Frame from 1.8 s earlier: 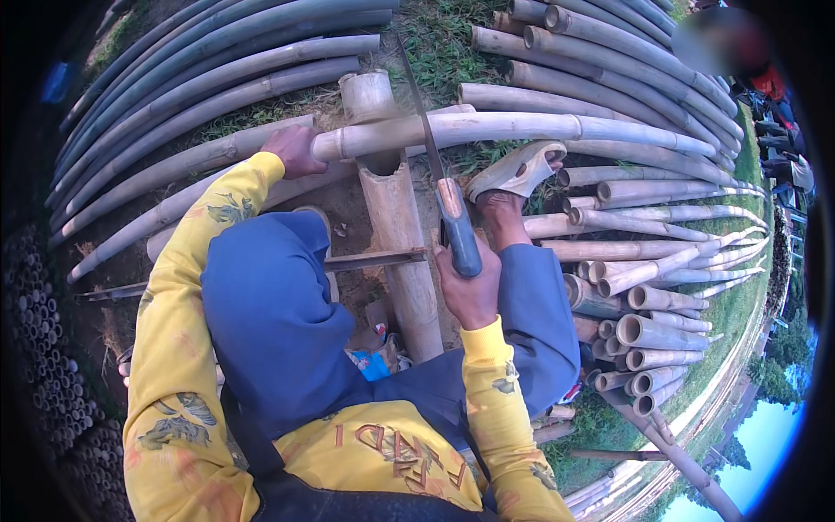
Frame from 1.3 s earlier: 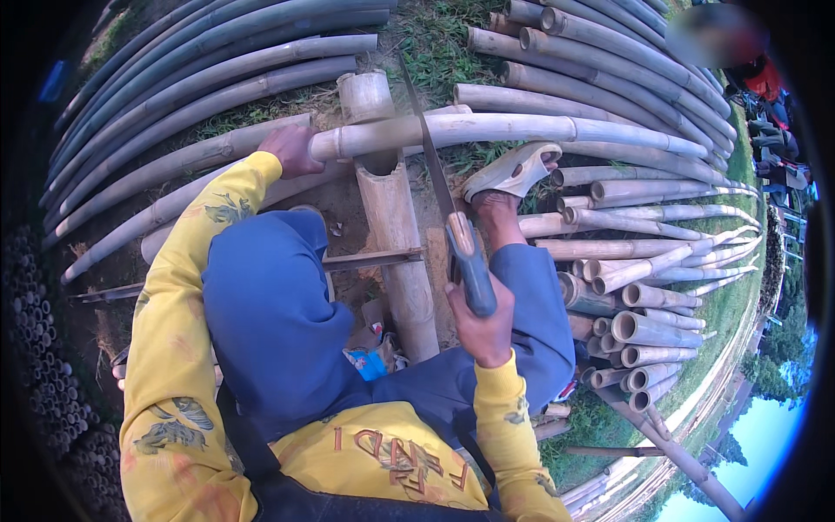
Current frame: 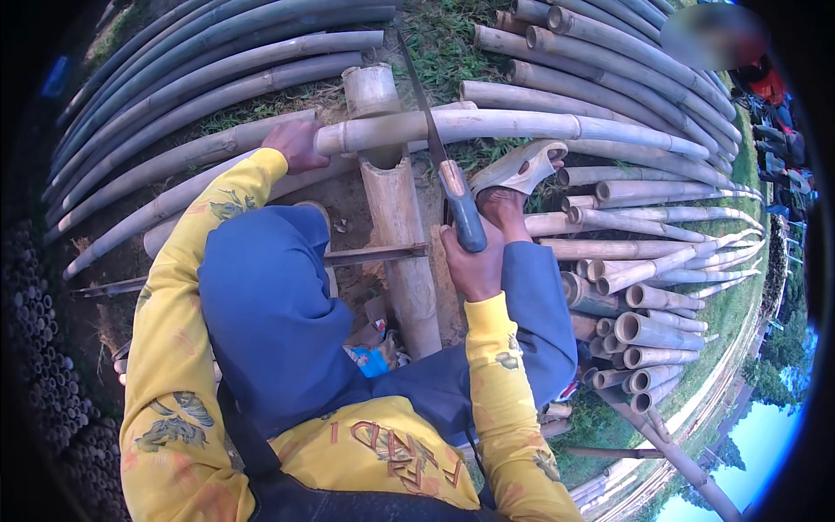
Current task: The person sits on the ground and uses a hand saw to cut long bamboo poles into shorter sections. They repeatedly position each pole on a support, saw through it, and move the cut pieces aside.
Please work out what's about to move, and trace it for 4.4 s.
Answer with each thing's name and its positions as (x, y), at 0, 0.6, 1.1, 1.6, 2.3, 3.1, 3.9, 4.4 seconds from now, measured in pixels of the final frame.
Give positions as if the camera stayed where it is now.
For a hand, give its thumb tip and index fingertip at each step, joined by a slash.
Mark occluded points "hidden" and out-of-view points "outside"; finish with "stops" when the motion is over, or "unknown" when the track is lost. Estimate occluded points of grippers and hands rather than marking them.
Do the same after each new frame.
hand saw: (441, 157) (442, 202) (446, 228) (452, 264) (434, 168) (580, 342) (476, 383) (467, 386)
pale thick bamboo pole section: (215, 180) (217, 179) (218, 178) (221, 175) (223, 171) (201, 186) (212, 160) (224, 155)
left hand: (324, 161)/(318, 136) (315, 157)/(309, 133) (313, 155)/(309, 130) (316, 162)/(310, 137) (317, 163)/(312, 136) (329, 155)/(314, 127) (316, 155)/(304, 117) (278, 136)/(264, 107)
right hand: (445, 239)/(452, 239) (447, 276)/(451, 265) (449, 304)/(452, 292) (454, 339)/(457, 311) (439, 238)/(444, 236) (535, 391)/(537, 396) (436, 435)/(439, 442) (422, 447)/(428, 446)

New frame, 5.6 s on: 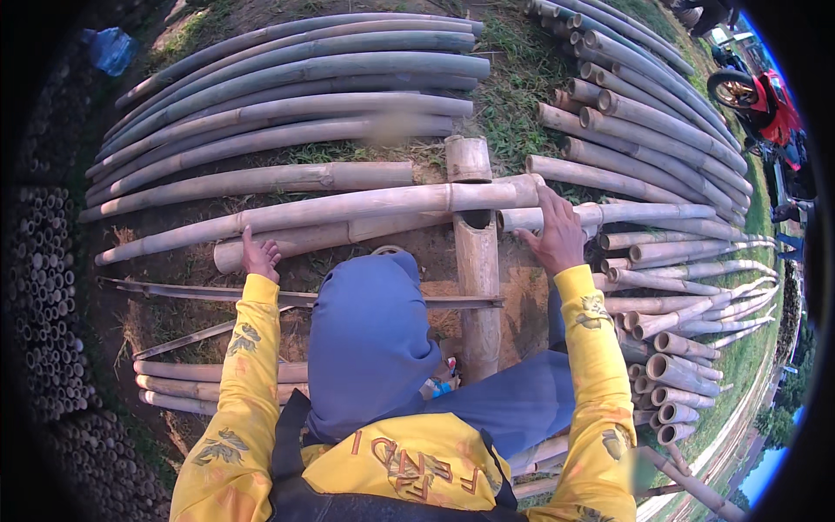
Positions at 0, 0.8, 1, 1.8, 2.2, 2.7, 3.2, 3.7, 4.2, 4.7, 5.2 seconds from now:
pale thick bamboo pole section: (333, 209) (292, 123) (315, 69) (337, 103) (337, 103) (337, 103) hidden hidden hidden hidden hidden
pale slender bamboo pole section: (626, 213) (626, 213) (626, 213) (626, 213) (634, 211) (647, 205) (600, 210) (339, 110) (161, 395) (231, 439) (222, 421)
left hand: (246, 223)/(264, 236) (235, 115)/(227, 145) (261, 78)/(252, 96) (505, 162)/(504, 149) (511, 230)/(515, 196) (524, 206)/(524, 174) (315, 230)/(328, 189) (242, 401)/(217, 383) (327, 479)/(302, 474) (309, 444)/(309, 444) (302, 421)/(304, 431)
right hand: (520, 231)/(542, 184) (536, 156)/(541, 121) (510, 108)/(514, 79) (582, 283)/(590, 268) (570, 290)/(580, 277) (598, 259)/(600, 254) (578, 181)/(555, 176) (290, 117)/(317, 115) (155, 374)/(172, 330) (177, 239)/(205, 167) (359, 220)/(363, 155)

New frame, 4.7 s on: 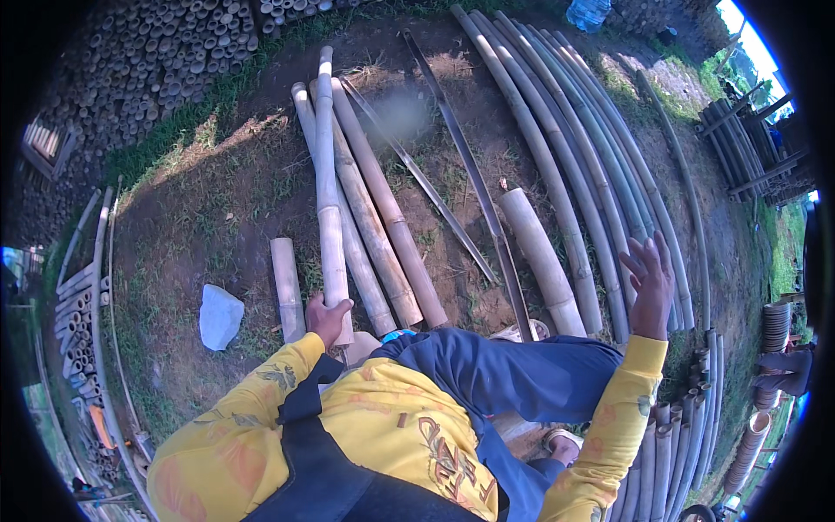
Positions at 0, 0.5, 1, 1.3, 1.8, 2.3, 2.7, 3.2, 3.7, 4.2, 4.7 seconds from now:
pale slender bamboo pole section: (329, 209) (320, 190) hidden hidden hidden hidden hidden hidden hidden hidden hidden
left hand: (349, 302)/(338, 299) (334, 279)/(313, 279) (462, 269)/(448, 248) (540, 289)/(534, 267) (556, 268)/(552, 256) (566, 273)/(571, 270) (570, 256)/(574, 253) (625, 291)/(628, 291) (609, 485)/(596, 478) outside (592, 454)/(611, 458)
right hand: (652, 241)/(653, 232) (659, 335)/(667, 322) (569, 489)/(565, 486) (561, 503)/(562, 502) (582, 484)/(570, 481) (573, 466)/(574, 467) (580, 474)/(576, 476) (579, 514)/(574, 515) outside outside outside

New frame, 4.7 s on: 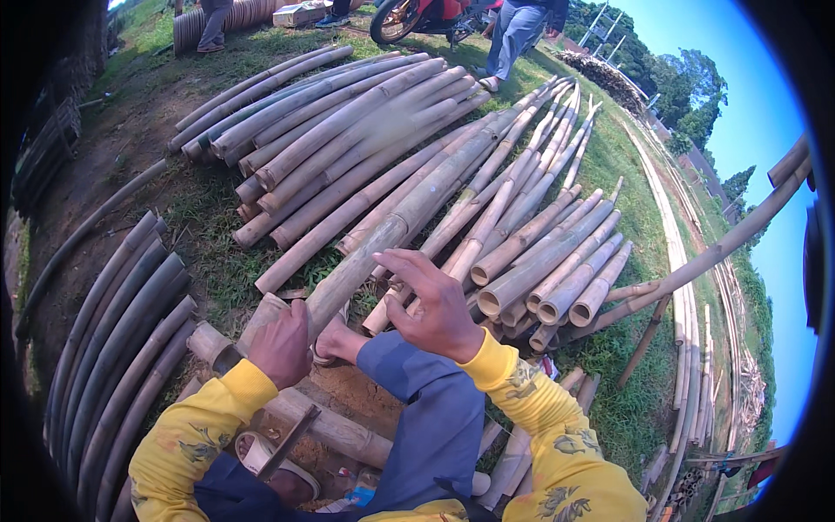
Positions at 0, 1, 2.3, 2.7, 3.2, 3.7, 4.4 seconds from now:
long green mottled bamboo pole: (411, 215) (335, 279) (194, 414) (197, 418) (212, 430) (214, 412) (258, 357)
split bamboo measuring stick: (284, 446) (284, 446) (284, 446) (284, 446) (284, 446) outside outside
left hand: (304, 350)/(296, 314) (156, 503)/(127, 481) (162, 488)/(146, 474) outside/(117, 516) outside (212, 505)/(238, 510) (127, 514)/(134, 517)
right hand: (389, 301)/(381, 251) (264, 359)/(248, 349) (289, 328)/(235, 283) (256, 348)/(225, 339) (215, 450)/(197, 445) (212, 442)/(178, 428) (202, 456)/(174, 461)

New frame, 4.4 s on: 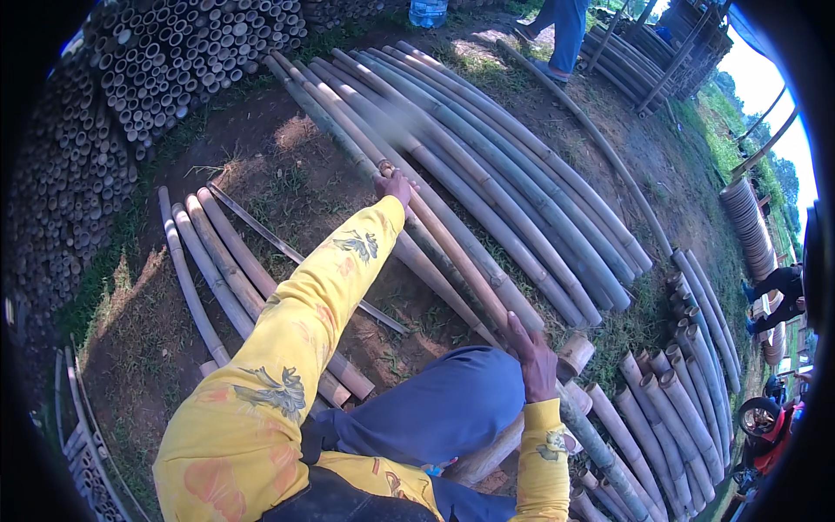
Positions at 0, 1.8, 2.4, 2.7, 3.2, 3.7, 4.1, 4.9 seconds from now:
hand saw: hidden hidden hidden hidden outside outside (539, 426) (512, 413)
long green mottled bamboo pole: (555, 391) (570, 409) (561, 403) (553, 393) (555, 390) (548, 387) (534, 373) (545, 386)
split bamboo measuring stick: (411, 198) (505, 320) (491, 291) (478, 277) (472, 268) (469, 262) (471, 262) (461, 257)
left hand: (397, 168)/(388, 173) (461, 313)/(482, 296) (484, 316)/(482, 297) (488, 323)/(493, 302) (495, 319)/(500, 298) (497, 315)/(505, 298) (497, 321)/(503, 302) (475, 325)/(502, 310)
right hand: (512, 349)/(512, 315) outside (387, 520)/outside outside outside outside (482, 475)/(492, 474) (461, 448)/(465, 451)

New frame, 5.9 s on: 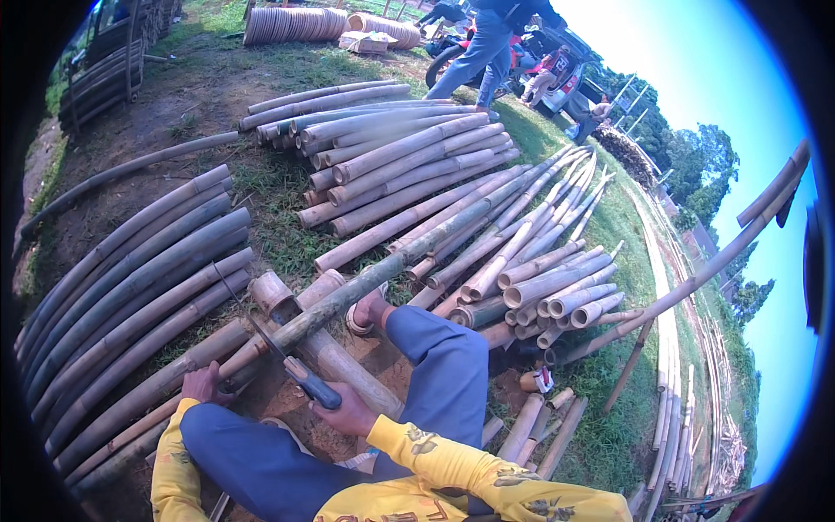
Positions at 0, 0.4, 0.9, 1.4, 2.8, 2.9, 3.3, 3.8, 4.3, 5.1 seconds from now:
hand saw: (280, 355) (271, 341) (281, 351) (286, 356) (275, 345) (276, 349) (278, 354) (284, 357) (279, 354) (288, 370)
long green mottled bamboo pole: (339, 300) (345, 299) (342, 299) (310, 324) (258, 354) (263, 350) (304, 321) (332, 307) stops
split bamboo measuring stick: (170, 408) (167, 406) (162, 406) (155, 408) (147, 410) stops
left hand: (232, 398)/(213, 374) (231, 399)/(212, 375) (233, 395)/(213, 373) (210, 370)/(197, 356) (206, 392)/(200, 390) (203, 393)/(198, 389) (203, 394)/(197, 389) (203, 402)/(191, 390) (206, 411)/(188, 392) (209, 414)/(189, 393)

